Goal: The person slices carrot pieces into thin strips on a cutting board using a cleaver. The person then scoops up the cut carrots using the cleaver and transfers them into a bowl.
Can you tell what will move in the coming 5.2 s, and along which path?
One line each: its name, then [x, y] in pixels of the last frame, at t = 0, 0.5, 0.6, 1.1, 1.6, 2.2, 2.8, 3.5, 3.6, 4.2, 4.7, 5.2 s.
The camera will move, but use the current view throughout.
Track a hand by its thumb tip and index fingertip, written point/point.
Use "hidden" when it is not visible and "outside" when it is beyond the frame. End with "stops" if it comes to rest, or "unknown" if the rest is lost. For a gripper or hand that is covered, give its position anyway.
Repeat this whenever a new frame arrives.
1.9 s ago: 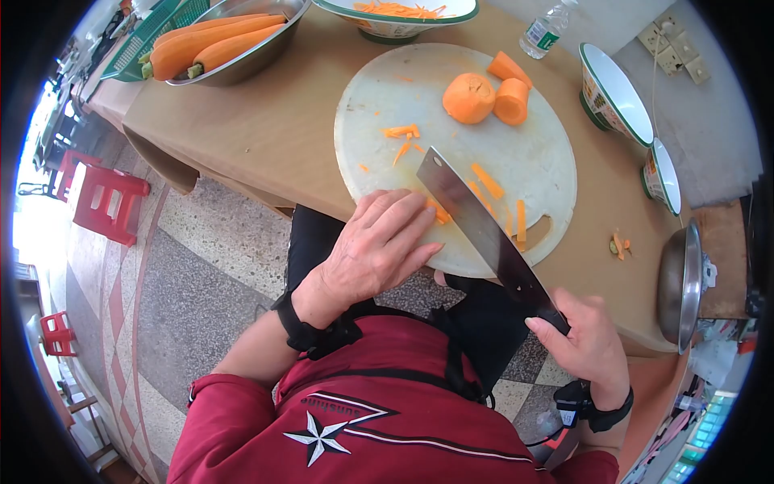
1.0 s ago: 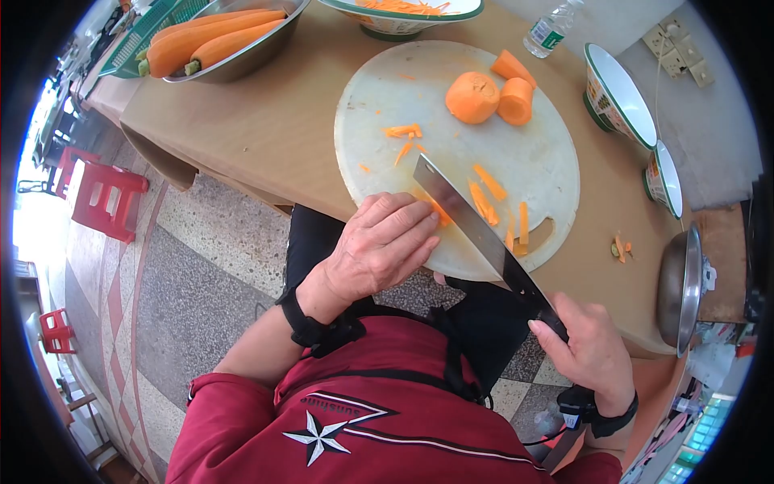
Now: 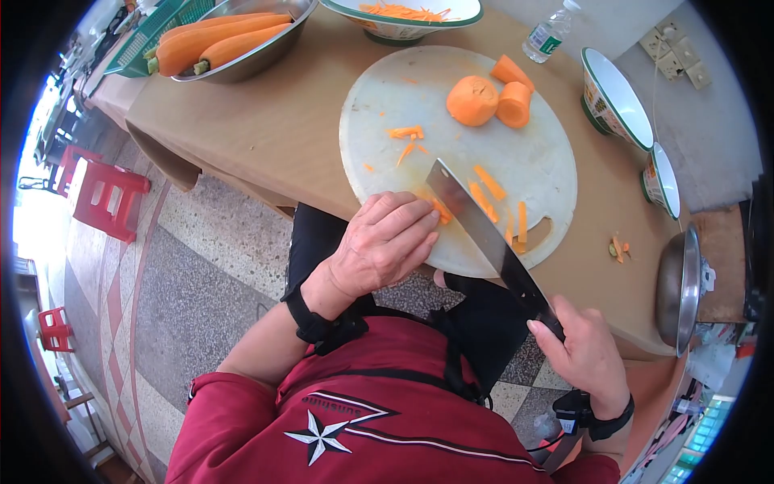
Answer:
steel cleaver with black handle: [489, 240] [491, 238] [488, 240] [491, 236] [484, 240] [476, 230] [468, 219] [478, 233] [479, 233] [480, 235] [479, 236] [472, 232]
right hand: [535, 331]/[540, 306] [537, 327]/[548, 311] [538, 332]/[545, 313] [538, 333]/[546, 316] [534, 333]/[538, 304] [524, 317]/[537, 305] [517, 302]/[529, 291] [529, 326]/[535, 300] [530, 326]/[536, 300] [530, 329]/[536, 302] [531, 332]/[535, 300] [521, 320]/[533, 306]

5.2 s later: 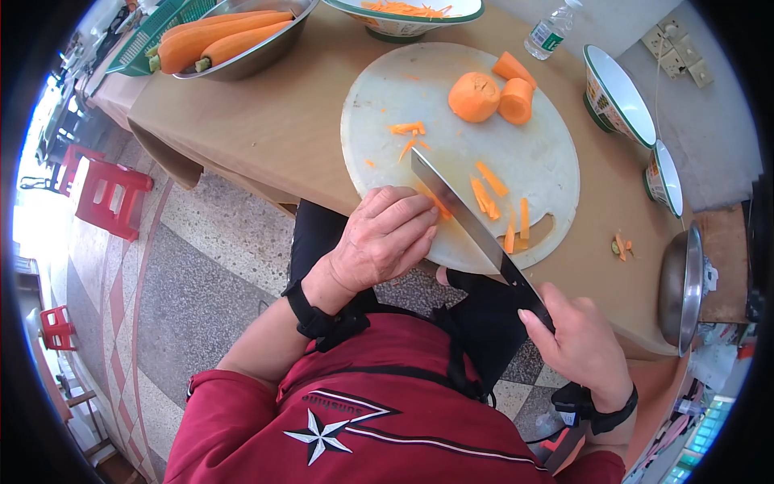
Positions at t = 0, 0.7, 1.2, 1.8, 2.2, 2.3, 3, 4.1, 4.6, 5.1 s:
steel cleaver with black handle: [474, 227] [481, 234] [465, 213] [477, 221] [475, 227] [474, 227] [429, 177] [477, 228] stops
right hand: [523, 317]/[536, 303] [528, 324]/[538, 300] [514, 301]/[527, 286] [531, 321]/[538, 296] [527, 317]/[537, 302] [526, 315]/[537, 301] [479, 258]/[492, 238] [531, 324]/[539, 301] [529, 321]/[542, 306] [531, 323]/[543, 307]

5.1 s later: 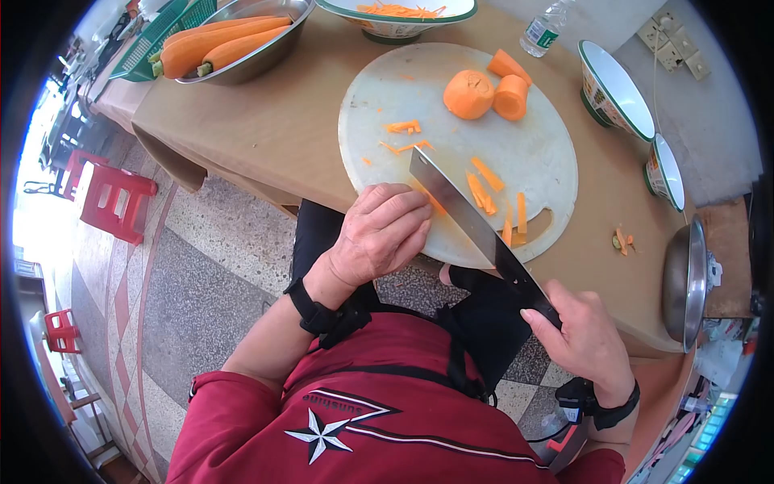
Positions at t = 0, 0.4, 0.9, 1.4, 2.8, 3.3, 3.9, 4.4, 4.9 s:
steel cleaver with black handle: [474, 226] [474, 225] [452, 201] [470, 207] [440, 193] [442, 197] [435, 168] [438, 183] [428, 179]
right hand: [529, 316]/[541, 300] [527, 313]/[543, 302] [504, 288]/[516, 273] [517, 297]/[535, 289] [496, 275]/[514, 264] [498, 280]/[518, 269] [480, 249]/[501, 246] [487, 266]/[510, 260] [478, 262]/[498, 249]

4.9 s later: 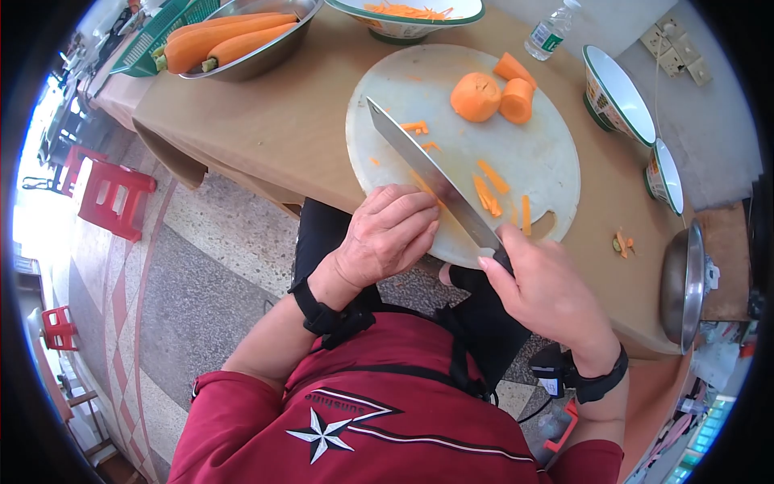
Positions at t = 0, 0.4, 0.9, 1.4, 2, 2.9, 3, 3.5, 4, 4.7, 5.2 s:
steel cleaver with black handle: [437, 180] [404, 147] [424, 169] [383, 119] [517, 113] [524, 140] stops
bunch of thin carrot strips: [431, 195] [433, 196] [432, 196] [437, 194] [443, 192] [464, 196] [463, 198] [448, 191] [436, 155] stops
left hand: [427, 222]/[436, 210] [427, 225]/[435, 212] [425, 222]/[433, 211] [426, 227]/[433, 213] [426, 221]/[437, 208] [472, 222]/[480, 203] [467, 217]/[478, 206] [447, 220]/[467, 203] [420, 164]/[438, 144] [435, 204]/[451, 192] [444, 219]/[459, 211]
right hand: [485, 264]/[504, 251] [451, 220]/[473, 212] [476, 248]/[496, 243] [425, 183]/[451, 185] [527, 184]/[514, 180] [537, 205]/[523, 202] [535, 207]/[521, 202] [537, 207]/[523, 202] [534, 209]/[520, 204] stops

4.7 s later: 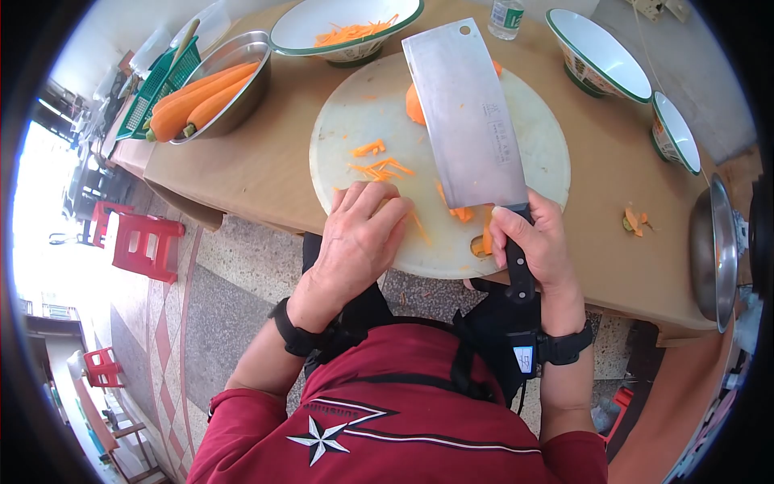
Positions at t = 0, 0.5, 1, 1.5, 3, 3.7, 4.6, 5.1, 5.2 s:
steel cleaver with black handle: [470, 133] [468, 134] [469, 133] [467, 134] [465, 135] [464, 135] [467, 135] [356, 208] [355, 215]
left hand: [397, 220]/[409, 205] [407, 233]/[418, 223] [369, 191]/[369, 169] [357, 194]/[359, 168] [352, 202]/[351, 195] [371, 197]/[375, 186] [374, 200]/[377, 189] [386, 311]/[391, 301] [373, 313]/[375, 305]
right hand: [495, 207]/[481, 203] [492, 208]/[480, 203] [492, 209]/[480, 204] [491, 211]/[477, 204] [487, 213]/[477, 206] [487, 212]/[476, 206] [494, 207]/[483, 206] [439, 267]/[425, 228] [441, 267]/[422, 233]

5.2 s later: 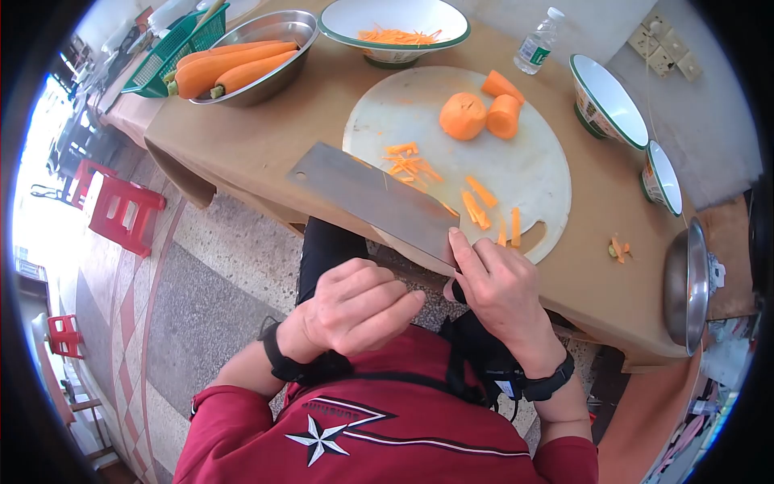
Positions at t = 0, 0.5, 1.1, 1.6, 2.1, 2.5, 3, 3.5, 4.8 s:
steel cleaver with black handle: [391, 208] [380, 230] [382, 230] [383, 231] [383, 231] [426, 235] [448, 239] [460, 259] [473, 243]
left hand: [405, 302]/[416, 292] [436, 297]/[429, 232] [452, 282]/[442, 212] [436, 255]/[429, 196] [402, 274]/[385, 212] [408, 261]/[392, 189] [431, 264]/[421, 196] [390, 210]/[378, 159] [414, 181]/[419, 171]
right hand: [464, 266]/[454, 233] [457, 269]/[447, 241] [455, 269]/[445, 239] [456, 269]/[449, 244] [460, 267]/[447, 242] [499, 276]/[487, 249] [505, 285]/[505, 253] [531, 306]/[520, 280] [483, 318]/[505, 264]

